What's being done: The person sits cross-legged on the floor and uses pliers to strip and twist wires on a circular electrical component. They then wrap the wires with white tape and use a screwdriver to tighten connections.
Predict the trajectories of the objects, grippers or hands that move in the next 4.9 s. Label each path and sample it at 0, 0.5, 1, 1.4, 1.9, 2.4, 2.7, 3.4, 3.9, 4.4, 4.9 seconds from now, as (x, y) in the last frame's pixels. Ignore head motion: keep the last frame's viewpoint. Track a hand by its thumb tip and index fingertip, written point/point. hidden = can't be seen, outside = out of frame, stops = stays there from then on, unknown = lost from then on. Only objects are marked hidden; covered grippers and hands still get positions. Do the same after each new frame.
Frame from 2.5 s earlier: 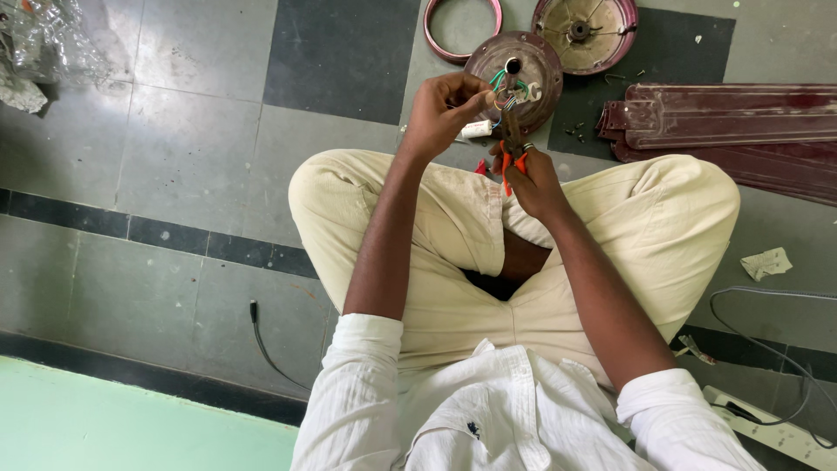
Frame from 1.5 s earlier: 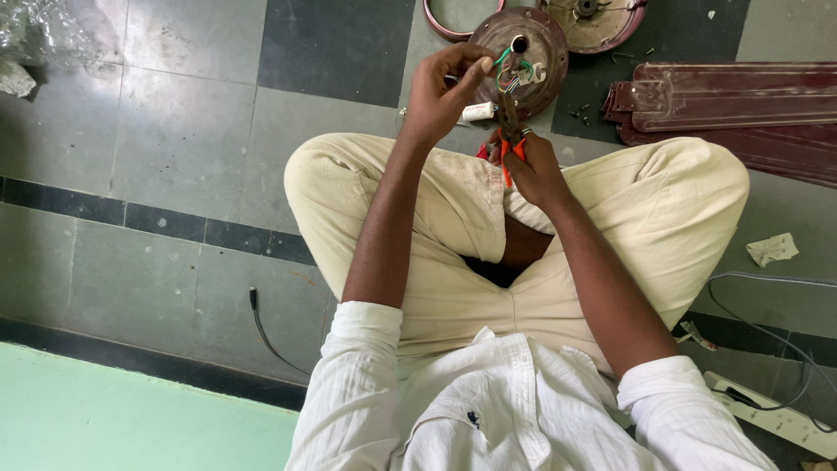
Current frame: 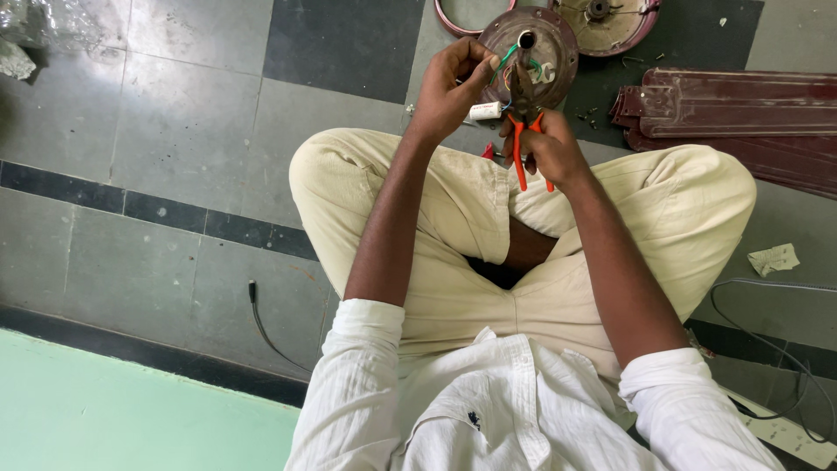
orange-handled pliers: (524, 113) (546, 103) (545, 106) (549, 104) (501, 140) (428, 54) (442, 62) (430, 80) (448, 83) (474, 82) (486, 105)
left hand: (494, 60)/(490, 66) (489, 57)/(487, 61) (490, 59)/(491, 63) (492, 61)/(492, 66) (522, 154)/(523, 150) (431, 81)/(447, 74) (444, 82)/(457, 72) (445, 87)/(459, 92) (459, 86)/(463, 99) (352, 71)/(383, 89) (481, 80)/(490, 81)
right hand: (517, 131)/(503, 129) (543, 141)/(513, 116) (533, 135)/(509, 102) (541, 140)/(514, 111) (554, 115)/(509, 107) (560, 112)/(561, 109) (544, 118)/(544, 120) (534, 125)/(538, 138) (506, 125)/(495, 114) (468, 111)/(458, 113) (473, 150)/(471, 147)

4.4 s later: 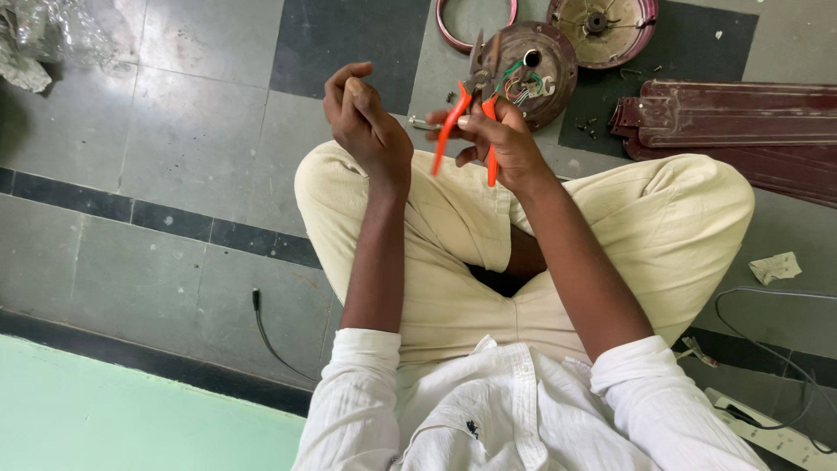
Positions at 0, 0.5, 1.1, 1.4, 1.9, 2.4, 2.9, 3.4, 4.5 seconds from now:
orange-handled pliers: (476, 94) (487, 116) (514, 122) (514, 134) (535, 133) (516, 134) (522, 139) (539, 118) (516, 135)
left hand: (358, 83)/(387, 100) (483, 92)/(491, 93) (382, 67)/(441, 58) (392, 67)/(448, 70) (473, 88)/(477, 83) (483, 92)/(479, 87) stops
right hand: (470, 122)/(460, 124) (474, 160)/(473, 157) (504, 149)/(484, 153) (505, 156)/(489, 148) (530, 160)/(513, 159) (518, 154)/(521, 151) (523, 156)/(533, 156) (537, 144)/(531, 143) (520, 168)/(504, 160)

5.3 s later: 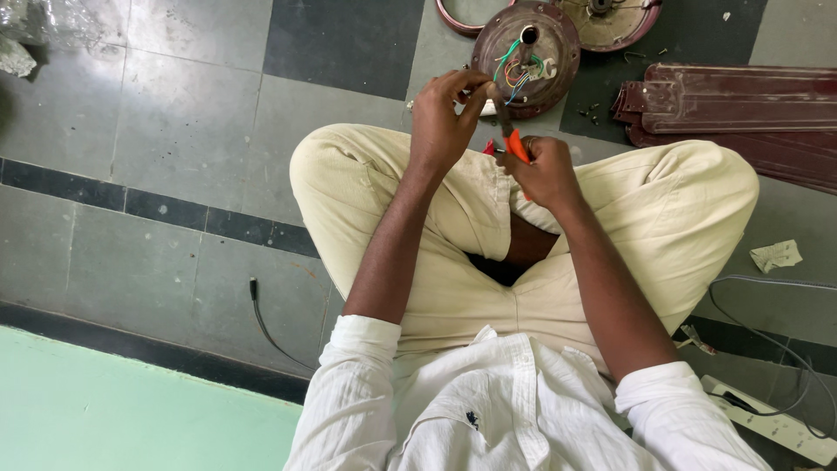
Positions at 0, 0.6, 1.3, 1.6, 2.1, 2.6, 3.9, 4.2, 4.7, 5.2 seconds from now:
orange-handled pliers: (511, 136) (565, 115) (571, 112) (567, 101) (513, 115) (406, 65) (405, 78) stops
white cylindrical capacitor: (488, 107) (488, 107) (488, 107) (488, 107) (488, 107) (488, 107) (520, 110) (518, 115) (557, 108) (564, 110)
left hand: (495, 89)/(489, 82) (520, 121)/(504, 103) (518, 81)/(514, 74) (547, 85)/(535, 97) (540, 96)/(523, 92) (413, 73)/(411, 68) (522, 82)/(520, 48) (529, 68)/(528, 46) (534, 44)/(538, 28) (513, 58)/(514, 40)
right hand: (509, 159)/(511, 163) (558, 127)/(554, 142) (555, 121)/(549, 135) (546, 120)/(543, 123) (526, 122)/(525, 118) (544, 85)/(562, 56) (565, 76)/(566, 60) (560, 78)/(561, 62) (551, 68)/(568, 34) (559, 77)/(581, 33)

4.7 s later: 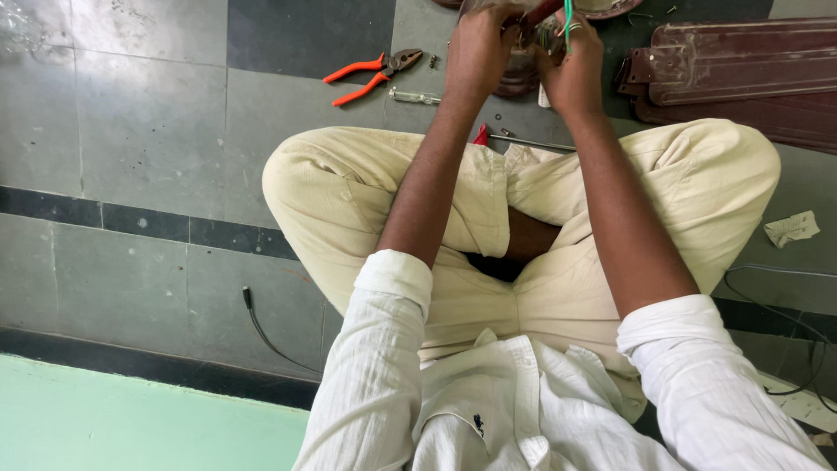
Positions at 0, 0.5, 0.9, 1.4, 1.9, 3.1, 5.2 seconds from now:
orange-handled pliers: (379, 69) (379, 69) (377, 77) (375, 63) (525, 81) (541, 80) (536, 47)
white cylindrical capacitor: (544, 96) (552, 98) (558, 100) (563, 82) (567, 86) (561, 78) hidden
left hand: (516, 28)/(519, 10) (494, 44)/(495, 24) (399, 67)/(378, 55) (388, 60)/(374, 58) (508, 59)/(509, 89) (550, 11)/outside unknown
right hand: (536, 52)/(552, 14) (544, 62)/(566, 14) (558, 73)/(577, 45) (548, 80)/(556, 69) (517, 100)/(501, 93) (527, 105)/(533, 80) (527, 62)/(525, 70)

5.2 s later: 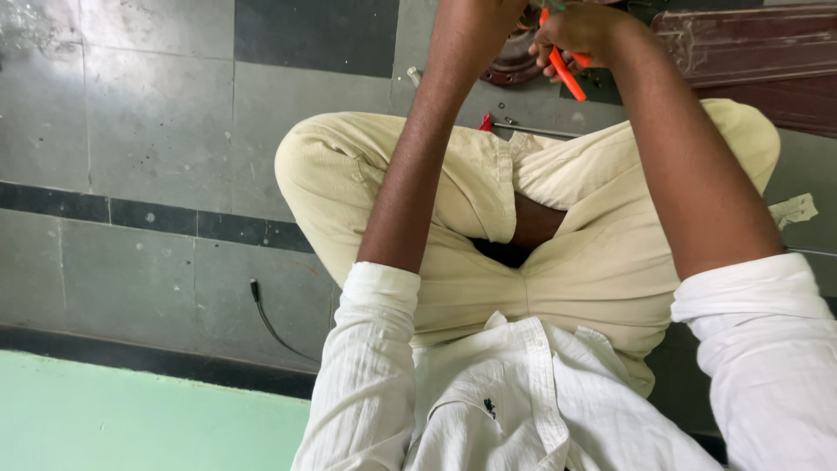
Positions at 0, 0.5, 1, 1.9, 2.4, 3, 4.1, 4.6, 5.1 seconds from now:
orange-handled pliers: (549, 33) (548, 50) (545, 49) (531, 76) (546, 80) (548, 62) (544, 48) (537, 53) (546, 53)
white cylindrical capacitor: hidden hidden hidden (562, 71) (568, 67) (576, 62) (575, 47) (567, 55) hidden
right hand: (540, 51)/(538, 60) (537, 69)/(530, 65) (530, 63)/(528, 57) (519, 114)/(522, 71) (542, 121)/(535, 86) (541, 116)/(544, 65) (540, 88)/(541, 71) (529, 88)/(531, 59) (529, 85)/(536, 62)

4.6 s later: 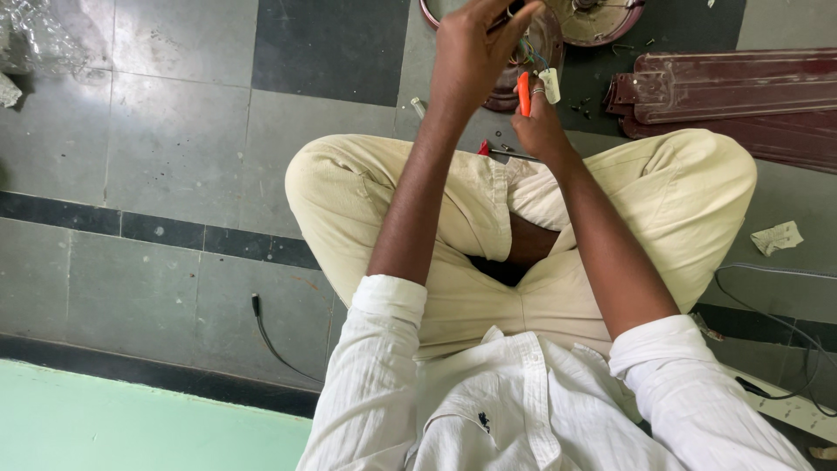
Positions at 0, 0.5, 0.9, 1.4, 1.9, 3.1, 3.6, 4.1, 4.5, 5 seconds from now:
orange-handled pliers: (524, 82) (533, 83) (536, 94) (535, 77) (526, 86) (527, 83) (544, 116) (525, 89) (528, 88) (551, 91)
right hand: (518, 115)/(520, 88) (518, 112)/(524, 91) (523, 116)/(519, 104) (525, 88)/(530, 96) (518, 98)/(518, 94) (521, 98)/(520, 94) (532, 97)/(529, 101) (520, 99)/(520, 95) (520, 108)/(516, 86) (532, 101)/(538, 94)

